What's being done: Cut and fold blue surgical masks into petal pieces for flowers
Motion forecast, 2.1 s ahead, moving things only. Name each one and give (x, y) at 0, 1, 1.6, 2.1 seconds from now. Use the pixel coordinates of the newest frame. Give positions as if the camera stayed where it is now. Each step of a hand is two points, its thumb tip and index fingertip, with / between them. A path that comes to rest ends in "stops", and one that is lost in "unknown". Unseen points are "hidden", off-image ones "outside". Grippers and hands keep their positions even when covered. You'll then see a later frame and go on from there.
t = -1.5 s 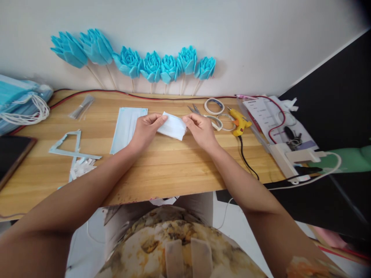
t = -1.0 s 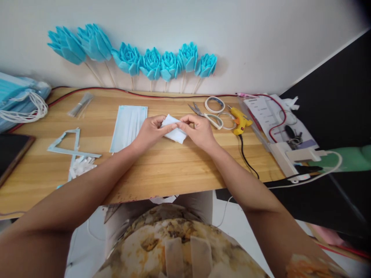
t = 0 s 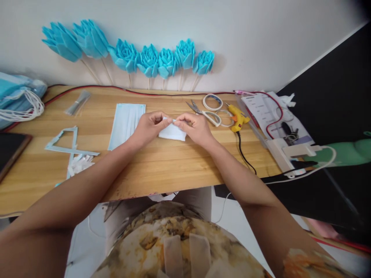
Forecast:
small folded mask piece: (173, 130) (174, 121) (172, 129) (176, 128)
left hand: (176, 120)/(169, 125) (178, 128)/(173, 115) (167, 121)/(172, 118) (176, 148)/(174, 133)
right hand: (173, 122)/(176, 126) (180, 115)/(181, 119) (177, 123)/(178, 127) (177, 122)/(177, 123)

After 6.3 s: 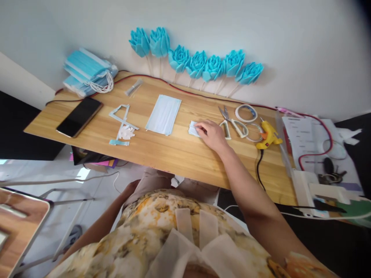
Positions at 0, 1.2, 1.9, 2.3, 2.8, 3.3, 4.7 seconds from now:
small folded mask piece: (195, 129) (204, 129) stops
pleated blue and white mask: (163, 114) (163, 114) (176, 107) (167, 105) (196, 99) (191, 117) (205, 106)
left hand: (141, 181)/(144, 184) (131, 150)/(134, 144) (158, 127)/(164, 127) (172, 106)/(176, 106) (199, 105)/(196, 106) (191, 102)/(191, 97) (191, 105)/(187, 109)
right hand: (198, 128)/(194, 128) (164, 135)/(163, 130) (192, 112)/(191, 124) (184, 121)/(176, 120) (203, 104)/(202, 113) (208, 113)/(205, 120) (216, 109)/(212, 111)

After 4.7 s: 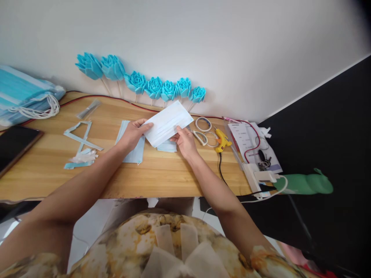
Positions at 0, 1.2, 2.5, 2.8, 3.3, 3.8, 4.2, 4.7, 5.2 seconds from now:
pleated blue and white mask: (168, 124) (168, 125) (162, 130) (161, 132) (166, 135) (163, 139) (158, 134) (161, 143) (173, 134)
left hand: (154, 125)/(152, 128) (161, 134)/(158, 134) (160, 132)/(156, 134) (159, 130)/(154, 138) (163, 144)/(156, 147) (163, 140)/(160, 141) (159, 132)/(157, 135) (164, 142)/(158, 146) (163, 148)/(155, 148)
right hand: (176, 126)/(174, 127) (173, 130)/(172, 131) (170, 132)/(171, 142) (168, 134)/(168, 140) (168, 135)/(169, 141) (172, 132)/(174, 140) (170, 133)/(170, 143) (173, 131)/(171, 135) (186, 122)/(183, 127)

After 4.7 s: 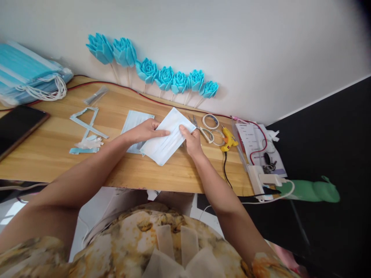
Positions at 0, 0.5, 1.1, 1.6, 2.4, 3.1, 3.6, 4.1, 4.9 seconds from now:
pleated blue and white mask: (168, 137) (181, 128) (166, 135) (157, 117) (155, 120) (161, 138) (166, 128) (161, 115) (138, 98)
white-handled scissors: (202, 131) (202, 131) (202, 131) (197, 130) (203, 113) (195, 123) (201, 122) (202, 124) (181, 129)
left hand: (171, 135)/(165, 139) (170, 142)/(161, 141) (172, 133)/(166, 134) (160, 113)/(160, 111) (161, 116)/(158, 114) (169, 129)/(167, 133) (178, 143)/(180, 132) unknown
right hand: (181, 125)/(178, 129) (195, 117)/(192, 122) (188, 121)/(183, 129) (199, 127)/(202, 124) (214, 118)/(196, 113) (183, 128)/(189, 117) (191, 121)/(194, 114) (185, 124)/(194, 115) (173, 135)/(172, 126)

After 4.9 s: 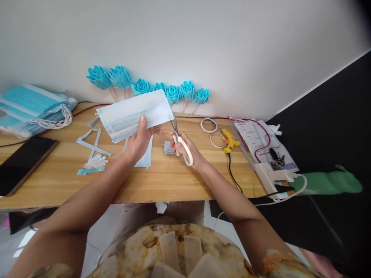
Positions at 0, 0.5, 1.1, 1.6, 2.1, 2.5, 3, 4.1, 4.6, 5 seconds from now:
pleated blue and white mask: (136, 115) (141, 118) (141, 119) (141, 119) (141, 119) (140, 120) (138, 120) (141, 123) (139, 123) (144, 125)
left hand: (143, 113)/(160, 121) (149, 119)/(166, 132) (161, 126)/(162, 137) (160, 127)/(161, 138) (160, 126)/(159, 137) (159, 127)/(159, 138) (161, 128)/(159, 138) (164, 130)/(162, 140) (161, 128)/(160, 141) (165, 131)/(161, 143)
right hand: (171, 145)/(170, 135) (172, 143)/(170, 135) (175, 142)/(171, 135) (176, 142)/(171, 135) (176, 141)/(170, 135) (175, 140)/(170, 135) (174, 143)/(167, 137) (174, 140)/(170, 138) (175, 141)/(170, 140) (176, 140)/(173, 144)

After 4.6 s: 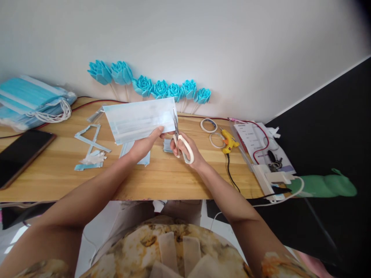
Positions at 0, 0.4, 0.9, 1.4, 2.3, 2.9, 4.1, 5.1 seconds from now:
pleated blue and white mask: (140, 120) (144, 122) (146, 122) (147, 123) (149, 124) (150, 124) (153, 126) (153, 126)
white-handled scissors: (177, 136) (180, 135) (181, 135) (180, 135) (183, 135) (183, 134) (186, 132) (185, 132)
left hand: (162, 126)/(160, 139) (165, 129)/(161, 141) (166, 130)/(163, 142) (167, 130)/(164, 142) (168, 132)/(163, 145) (168, 131)/(164, 144) (170, 135)/(164, 147) (170, 135)/(164, 147)
right hand: (176, 140)/(171, 139) (178, 138)/(174, 142) (178, 136)/(177, 143) (177, 137)/(177, 144) (181, 135)/(177, 143) (181, 135)/(179, 143) (184, 133)/(179, 141) (183, 133)/(182, 141)

